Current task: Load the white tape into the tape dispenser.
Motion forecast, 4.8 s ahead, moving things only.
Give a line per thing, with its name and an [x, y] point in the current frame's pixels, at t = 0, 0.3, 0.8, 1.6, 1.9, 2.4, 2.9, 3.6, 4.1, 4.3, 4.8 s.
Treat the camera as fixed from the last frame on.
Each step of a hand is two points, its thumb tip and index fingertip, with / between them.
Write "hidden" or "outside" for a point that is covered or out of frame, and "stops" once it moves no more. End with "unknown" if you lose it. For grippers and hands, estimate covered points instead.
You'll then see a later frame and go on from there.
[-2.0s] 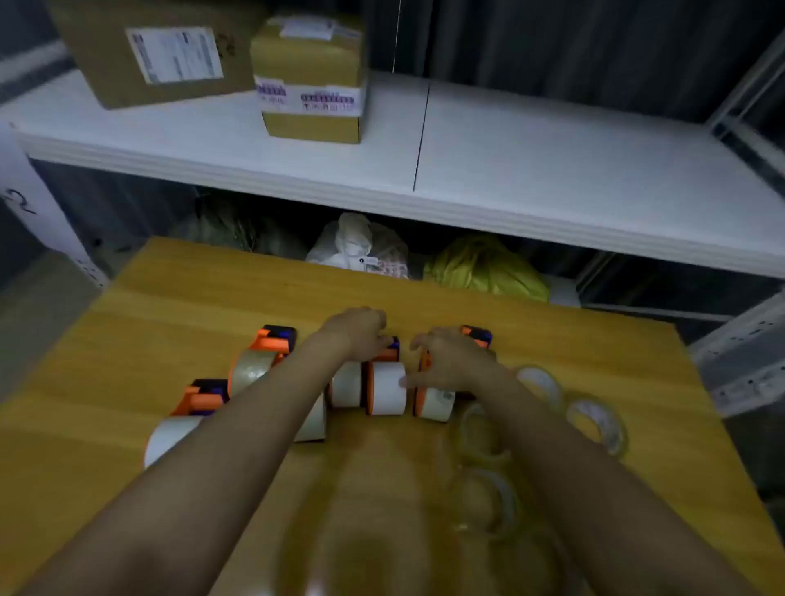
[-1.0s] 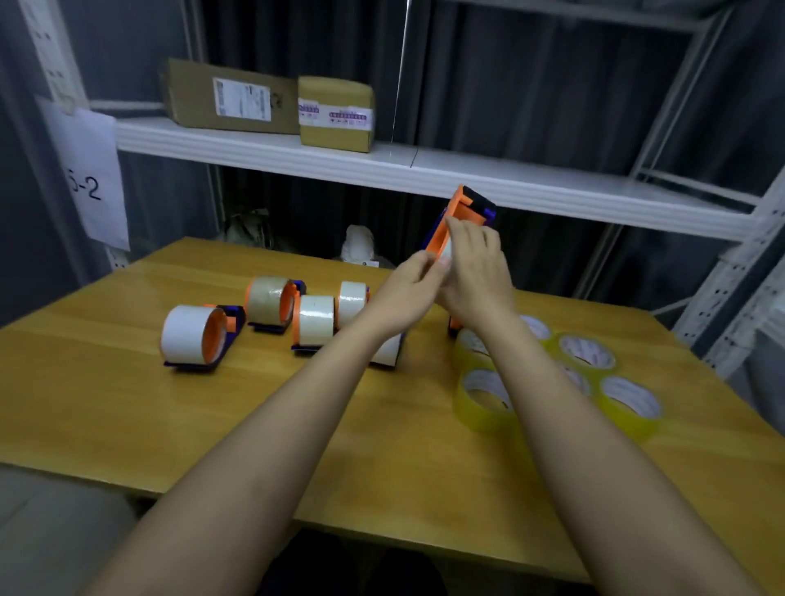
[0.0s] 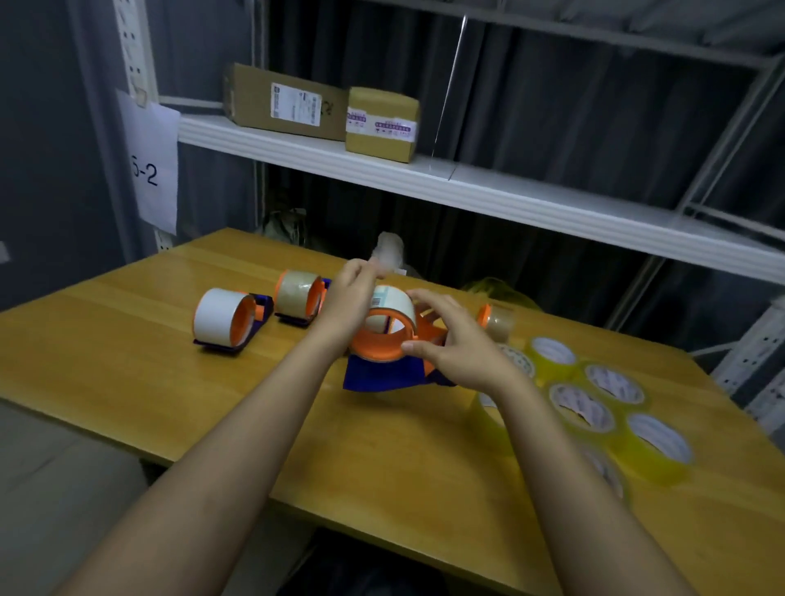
orange and blue tape dispenser: [392, 350] [396, 376] [404, 384] [404, 374] [406, 372] [419, 382] [420, 387] [419, 387] [411, 390] [410, 392] [413, 382]
white tape roll with barcode: [385, 317] [392, 345] [398, 354] [395, 352] [398, 348] [428, 343] [420, 343] [417, 346] [414, 350] [413, 349] [416, 343]
left hand: [375, 254]/[386, 273] [393, 324]/[397, 311] [378, 340]/[392, 314] [383, 339]/[388, 315] [379, 334]/[392, 312] [411, 359]/[410, 348] [410, 352]/[420, 351] [410, 353]/[413, 357] [411, 350]/[406, 365] [417, 348]/[409, 364] [414, 354]/[401, 320]
right hand: [399, 340]/[401, 288] [401, 355]/[414, 321] [403, 377]/[415, 340] [407, 365]/[417, 338] [406, 365]/[423, 330] [431, 346]/[429, 336] [435, 348]/[423, 338] [426, 346]/[417, 340] [423, 353]/[410, 340] [423, 354]/[411, 337] [429, 348]/[419, 334]

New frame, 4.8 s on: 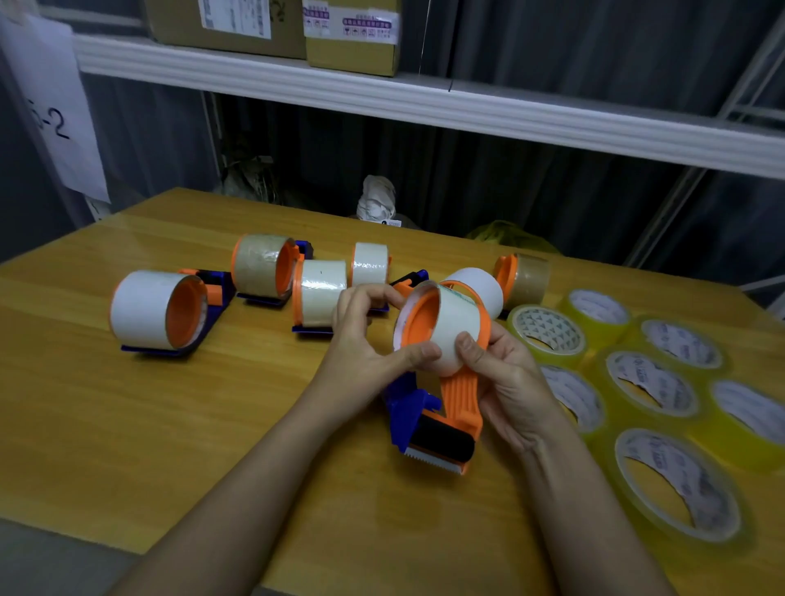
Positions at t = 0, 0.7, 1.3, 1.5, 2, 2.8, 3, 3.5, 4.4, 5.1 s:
orange and blue tape dispenser: [439, 388] [437, 381] [426, 369] [425, 372] [423, 375] [435, 368] [428, 365] [433, 368] [431, 369] [414, 365]
white tape roll with barcode: [437, 328] [417, 336] [416, 333] [413, 338] [409, 338] [426, 344] [417, 348] [427, 354] [427, 351] [404, 347]
left hand: [437, 348]/[410, 295] [387, 306]/[398, 291] [400, 310]/[394, 298] [408, 322]/[396, 293] [399, 308]/[405, 279] [439, 327]/[412, 295] [430, 339]/[410, 302] [416, 332]/[436, 325] [437, 341]/[439, 322] [395, 297]/[407, 310]
right hand: [462, 341]/[437, 311] [456, 332]/[461, 299] [441, 347]/[445, 299] [438, 361]/[443, 314] [441, 368]/[441, 319] [465, 322]/[472, 325] [441, 340]/[465, 327] [451, 333]/[469, 332] [456, 331]/[464, 336] [447, 334]/[446, 323]

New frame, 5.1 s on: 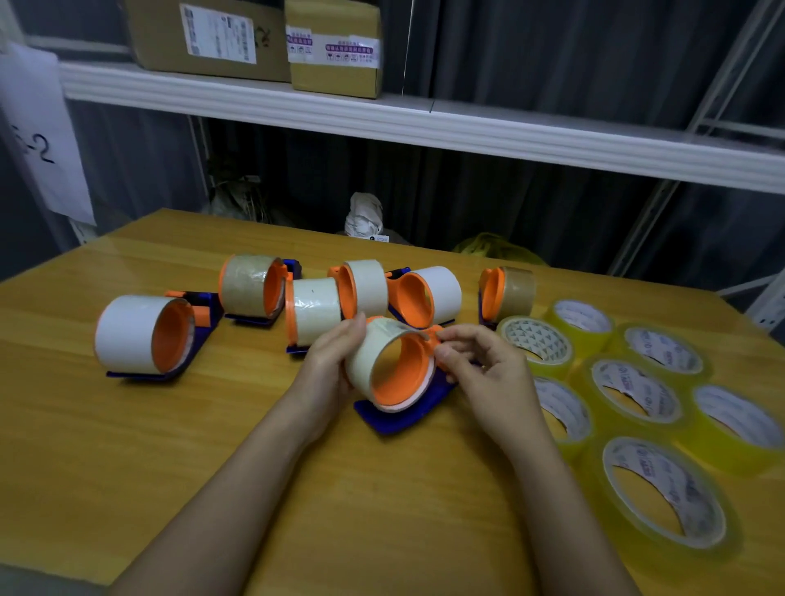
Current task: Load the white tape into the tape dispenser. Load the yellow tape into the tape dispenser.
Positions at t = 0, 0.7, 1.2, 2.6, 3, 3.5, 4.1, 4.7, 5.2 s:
orange and blue tape dispenser: [402, 381] [383, 401] [380, 399] [398, 376] [403, 358] [387, 371] [391, 381] [387, 351] [356, 276]
white tape roll with barcode: [391, 364] [363, 379] [368, 384] [392, 361] [411, 360] [415, 361] [422, 365] [483, 338] [413, 378]
left hand: [380, 314]/[394, 326] [331, 289]/[360, 333] [358, 305]/[373, 335] [360, 360]/[367, 293] [416, 372]/[381, 296] [386, 324]/[398, 331] [381, 312]/[410, 326] [350, 277]/[375, 319] [322, 197]/[348, 247]
right hand: [433, 349]/[432, 338] [401, 395]/[394, 343] [397, 394]/[392, 348] [411, 376]/[414, 332] [444, 363]/[430, 323] [375, 388]/[427, 299] [379, 399]/[422, 318] [449, 316]/[514, 267] [383, 396]/[409, 315]

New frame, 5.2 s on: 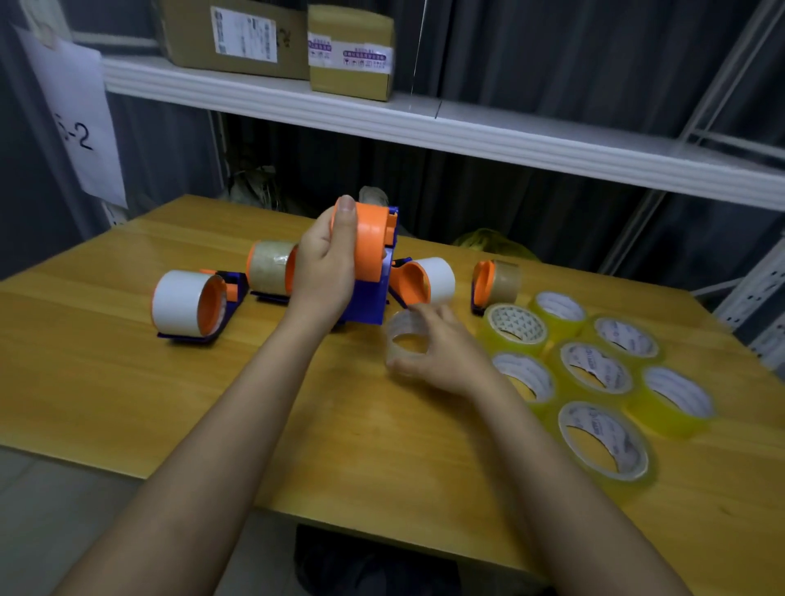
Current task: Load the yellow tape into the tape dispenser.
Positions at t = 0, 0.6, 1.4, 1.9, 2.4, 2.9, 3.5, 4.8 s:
orange and blue tape dispenser: [368, 261] [408, 275] [416, 318] [421, 344] [420, 327] [412, 338] [410, 320] [403, 324]
yellow tape roll with dotted core: [513, 332] [511, 324] [480, 301] [477, 348] [477, 332] [467, 334] [463, 321] [444, 317]
left hand: [345, 198]/[363, 238] [392, 217]/[407, 258] [406, 254]/[425, 286] [410, 272]/[443, 304] [399, 256]/[439, 284] [381, 255]/[429, 294] [391, 255]/[426, 254] [396, 260]/[436, 288]
right hand: [384, 361]/[408, 297] [479, 326]/[494, 338] [508, 290]/[473, 275] [461, 361]/[499, 281] [444, 354]/[495, 266] [455, 331]/[485, 268] [432, 347]/[477, 264] [439, 307]/[460, 258]

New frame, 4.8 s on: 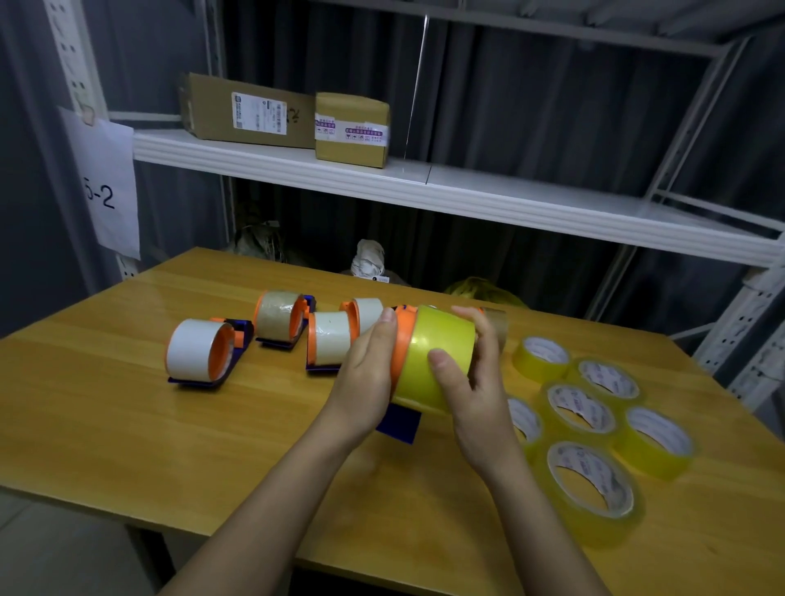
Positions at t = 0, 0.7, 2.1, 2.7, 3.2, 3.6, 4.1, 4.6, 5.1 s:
orange and blue tape dispenser: [400, 366] [399, 383] [426, 379] [411, 364] [418, 337] [412, 333] [421, 340] [422, 350] [406, 438]
yellow tape roll with dotted core: [434, 359] [426, 362] [435, 353] [420, 371] [426, 369] [422, 367] [431, 377] [428, 384] [399, 420]
left hand: [394, 310]/[428, 334] [380, 311]/[418, 332] [439, 287]/[446, 314] [415, 334]/[412, 373] [412, 341]/[409, 372] [408, 338]/[406, 370] [418, 347]/[413, 382] [419, 347]/[406, 385] [400, 374]/[367, 417]
right hand: [431, 351]/[448, 309] [426, 333]/[432, 308] [484, 302]/[439, 318] [438, 364]/[440, 340] [457, 352]/[452, 345] [452, 356]/[448, 347] [470, 340]/[460, 349] [458, 345]/[455, 355] [450, 372]/[427, 398]

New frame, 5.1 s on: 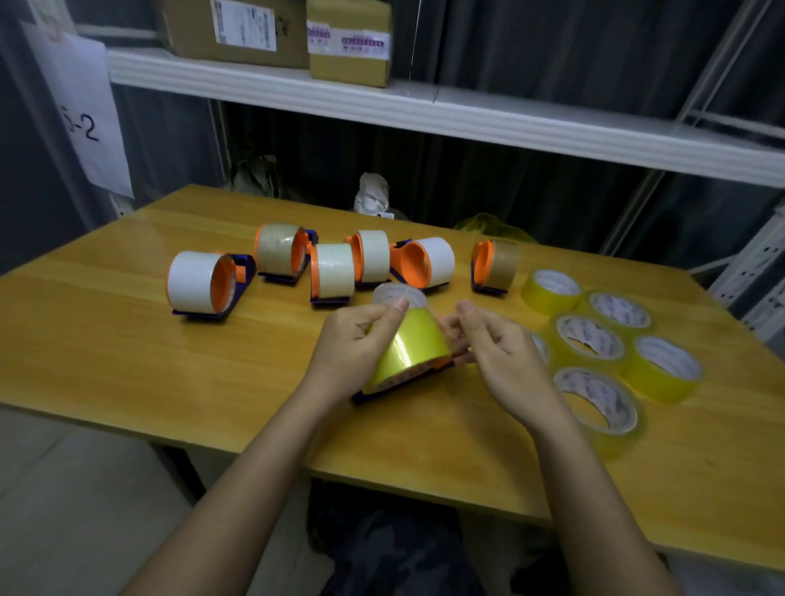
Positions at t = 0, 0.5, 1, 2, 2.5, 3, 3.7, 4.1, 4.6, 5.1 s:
orange and blue tape dispenser: [412, 365] [411, 396] [405, 382] [418, 337] [414, 327] [413, 321] [411, 316] [405, 305] [408, 290] [412, 295]
yellow tape roll with dotted core: [405, 348] [392, 377] [377, 369] [374, 347] [372, 336] [376, 334] [373, 328] [366, 319] [374, 307] [378, 310]
left hand: [405, 301]/[373, 346] [400, 320]/[377, 368] [383, 329]/[372, 352] [389, 337]/[391, 336] [400, 312]/[389, 324] [397, 300]/[391, 316] [388, 301]/[393, 303] [373, 288]/[377, 298] [379, 282]/[379, 298] [385, 286]/[382, 302]
right hand: [458, 298]/[434, 327] [456, 341]/[453, 353] [464, 340]/[464, 352] [477, 307]/[468, 317] [473, 306]/[464, 318] [473, 305]/[466, 309] [484, 287]/[471, 295] [548, 265]/[518, 273] [481, 257]/[466, 278] [471, 257]/[465, 270]

